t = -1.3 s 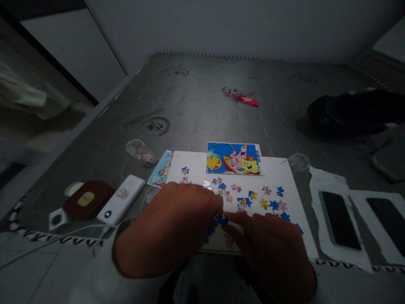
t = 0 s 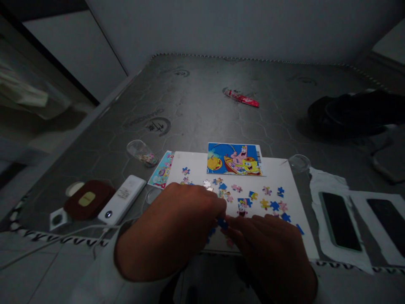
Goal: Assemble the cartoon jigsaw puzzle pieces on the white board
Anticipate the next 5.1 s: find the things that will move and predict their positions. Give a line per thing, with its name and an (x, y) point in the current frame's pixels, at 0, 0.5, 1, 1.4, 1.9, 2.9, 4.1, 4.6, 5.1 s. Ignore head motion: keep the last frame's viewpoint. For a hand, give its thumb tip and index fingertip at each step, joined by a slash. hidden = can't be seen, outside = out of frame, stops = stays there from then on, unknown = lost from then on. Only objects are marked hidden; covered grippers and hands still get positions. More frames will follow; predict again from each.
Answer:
right hand: (233, 226)/(229, 227) (233, 226)/(228, 225) (230, 228)/(232, 232) (228, 231)/(231, 237) (233, 229)/(226, 229) (227, 230)/(231, 232) (230, 231)/(232, 235) (231, 229)/(229, 226) (234, 227)/(227, 223)

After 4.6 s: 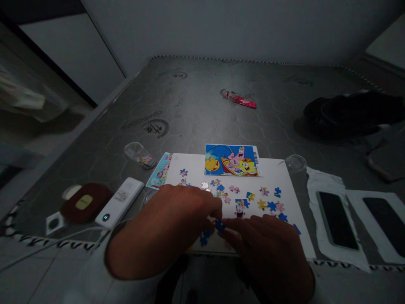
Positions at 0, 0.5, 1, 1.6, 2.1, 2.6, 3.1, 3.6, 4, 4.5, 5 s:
blue jigsaw puzzle piece: (220, 226) (219, 224) (219, 224) (218, 225) (218, 225) (218, 227) (217, 227) (216, 229) (215, 230) (213, 232) (217, 231)
left hand: (206, 218)/(214, 223) (203, 216)/(210, 219) (202, 218)/(209, 220) (202, 217)/(209, 221) (199, 218)/(208, 222) (200, 218)/(206, 221) (200, 219)/(207, 222) (200, 218)/(205, 224) (200, 220)/(204, 226) (200, 222)/(205, 228) (202, 220)/(206, 229)
right hand: (227, 230)/(226, 227) (230, 228)/(224, 224) (230, 228)/(224, 225) (231, 229)/(223, 224) (229, 230)/(223, 225) (230, 229)/(222, 224) (229, 230)/(221, 225) (228, 230)/(220, 225) (228, 230)/(220, 228) (230, 230)/(219, 229) (231, 232)/(225, 240)

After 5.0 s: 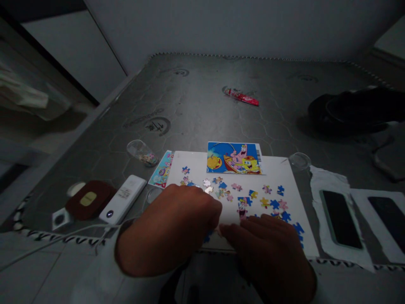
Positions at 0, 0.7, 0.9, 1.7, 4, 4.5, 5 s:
left hand: (205, 218)/(209, 227) (214, 221)/(217, 228) (211, 223)/(214, 230) (218, 228)/(218, 233) (213, 233)/(215, 225) (212, 236)/(214, 227) (211, 235)/(213, 227)
right hand: (234, 230)/(228, 237) (233, 223)/(228, 224) (235, 224)/(230, 222) (239, 231)/(233, 226) unknown

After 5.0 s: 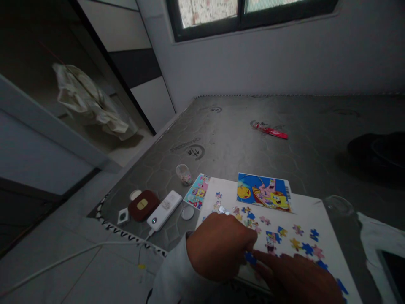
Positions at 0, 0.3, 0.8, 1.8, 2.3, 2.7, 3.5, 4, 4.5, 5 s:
blue jigsaw puzzle piece: (251, 259) (248, 256) (248, 259) (255, 301) (255, 303) (255, 297) (259, 292) (276, 289) (296, 282) (267, 257)
left hand: (242, 259)/(244, 253) (238, 253)/(243, 251) (238, 249)/(240, 253) (243, 284)/(245, 295) (241, 284)/(243, 297) (240, 276)/(245, 288) (239, 273)/(248, 282) (236, 258)/(239, 269) (227, 234)/(224, 238) (222, 232)/(220, 237)
right hand: (268, 267)/(256, 257) (258, 266)/(253, 254) (259, 263)/(253, 260) (263, 300)/outside outside (267, 301)/outside (269, 297)/outside (279, 292)/(293, 303) (304, 295)/(311, 297) (269, 266)/(275, 265)

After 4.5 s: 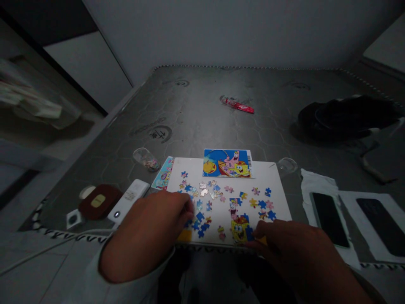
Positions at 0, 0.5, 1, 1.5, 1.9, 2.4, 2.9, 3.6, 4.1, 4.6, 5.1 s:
blue jigsaw puzzle piece: (249, 234) (229, 220) (222, 219) (216, 224) (210, 233) (210, 236) (206, 238) (205, 242) (208, 236) (257, 198) (253, 192)
left hand: (188, 210)/(187, 215) (183, 210)/(183, 215) (179, 211)/(178, 217) (189, 224)/(196, 219) (198, 228)/(204, 235) (197, 226)/(205, 233) (195, 228)/(199, 235) (194, 228)/(197, 237) (196, 224)/(198, 231) (201, 223)/(202, 223) (202, 221)/(206, 218)
right hand: (256, 241)/(259, 242) (230, 227)/(235, 225) (223, 225)/(230, 226) (220, 229)/(222, 224) (218, 232)/(217, 234) (219, 233)/(214, 232) (214, 236)/(211, 237) (216, 245)/(212, 244) (214, 236)/(217, 239) (253, 204)/(259, 202) (253, 196)/(256, 192)

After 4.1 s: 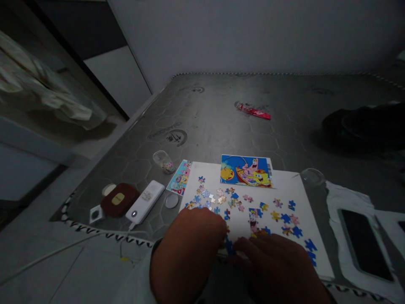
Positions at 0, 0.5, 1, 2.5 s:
blue jigsaw puzzle piece: (230, 248) (280, 211) (274, 204) hidden
left hand: (217, 233)/(218, 241) (221, 232)/(222, 233) (222, 231)/(225, 227) (223, 228)/(226, 222)
right hand: (237, 249)/(239, 252) (277, 217)/(282, 215) (275, 208)/(277, 204) (283, 205)/(283, 203)

